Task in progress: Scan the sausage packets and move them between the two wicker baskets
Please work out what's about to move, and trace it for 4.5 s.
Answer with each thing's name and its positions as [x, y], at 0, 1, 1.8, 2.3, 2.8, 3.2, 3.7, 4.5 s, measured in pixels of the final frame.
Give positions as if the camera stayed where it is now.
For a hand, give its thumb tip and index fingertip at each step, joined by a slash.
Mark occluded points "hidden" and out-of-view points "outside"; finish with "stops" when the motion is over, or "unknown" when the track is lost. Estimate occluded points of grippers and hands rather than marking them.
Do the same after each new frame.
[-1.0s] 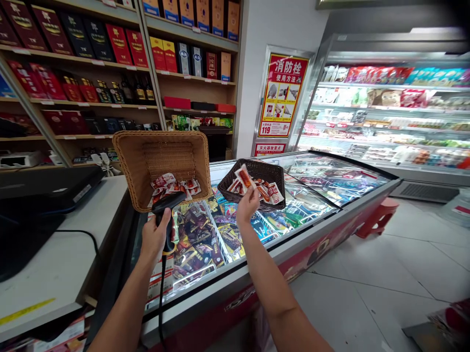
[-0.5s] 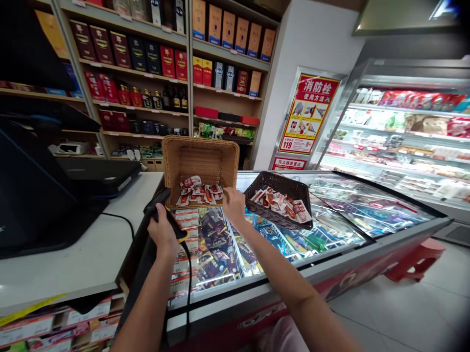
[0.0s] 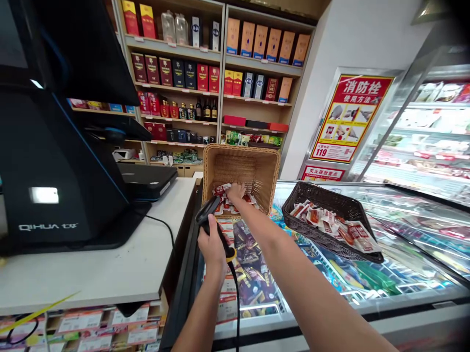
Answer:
black handheld barcode scanner: [209, 214] [243, 219] [246, 219] [241, 215] [207, 214] [214, 214] [226, 215] [246, 216]
red and white sausage packet: hidden [268, 216] [272, 214] [303, 202] hidden hidden hidden hidden
red and white sausage packet: hidden hidden hidden hidden hidden hidden [284, 216] [276, 209]
left hand: [213, 212]/[217, 228] [254, 221]/[243, 234] [254, 226]/[242, 240] [249, 219]/[239, 234] [213, 208]/[214, 223] [221, 211]/[222, 225] unknown
right hand: [228, 189]/[227, 186] [280, 228]/[277, 232] [283, 227]/[278, 231] [308, 213]/[296, 211] [252, 210]/[251, 208] [250, 209]/[246, 205] [296, 221]/[287, 217] [283, 223]/[277, 224]

